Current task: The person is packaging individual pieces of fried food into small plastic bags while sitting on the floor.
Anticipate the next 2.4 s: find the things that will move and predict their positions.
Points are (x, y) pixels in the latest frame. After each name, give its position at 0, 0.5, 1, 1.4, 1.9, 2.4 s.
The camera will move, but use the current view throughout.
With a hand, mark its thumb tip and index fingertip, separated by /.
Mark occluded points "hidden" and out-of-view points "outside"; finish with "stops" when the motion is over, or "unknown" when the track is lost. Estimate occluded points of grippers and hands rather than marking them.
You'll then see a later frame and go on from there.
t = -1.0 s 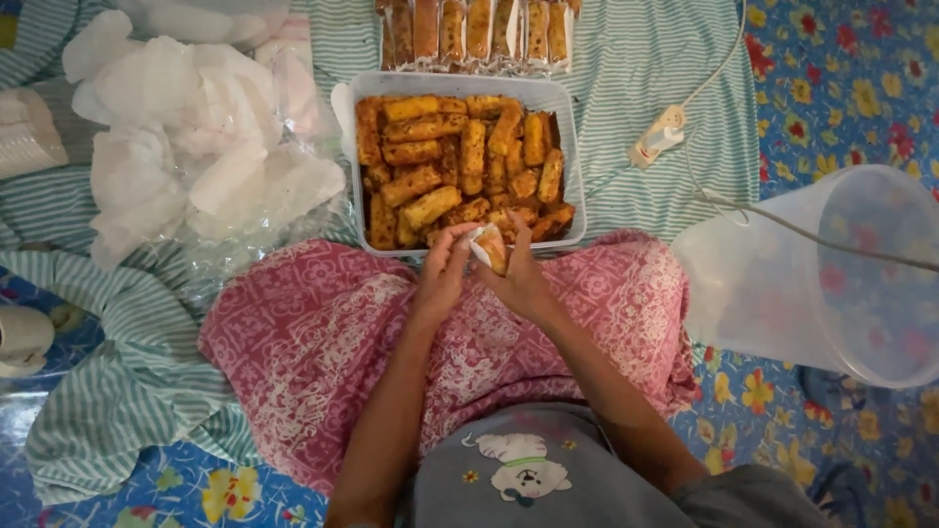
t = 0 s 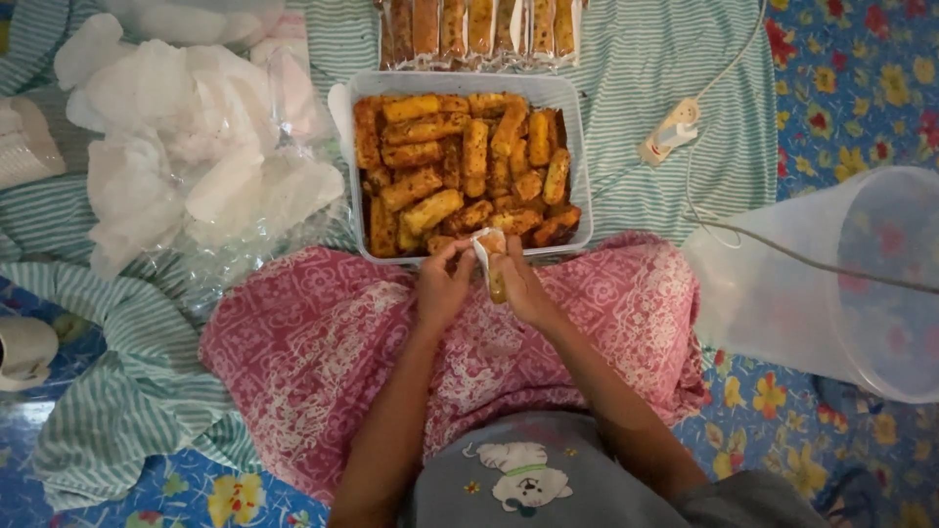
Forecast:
fried snack in a clear plastic bag with white liner: (493, 264) (489, 263) (481, 260) (484, 259) (504, 227) (561, 95)
left hand: (472, 254)/(475, 245) (478, 251)/(473, 247) (472, 243)/(464, 237) (476, 245)/(466, 239) (458, 233)/(460, 222) (472, 251)/(474, 243)
right hand: (495, 255)/(489, 256) (489, 254)/(483, 250) (492, 260)/(488, 240) (488, 260)/(488, 240) (513, 221)/(511, 204) (584, 89)/(581, 89)

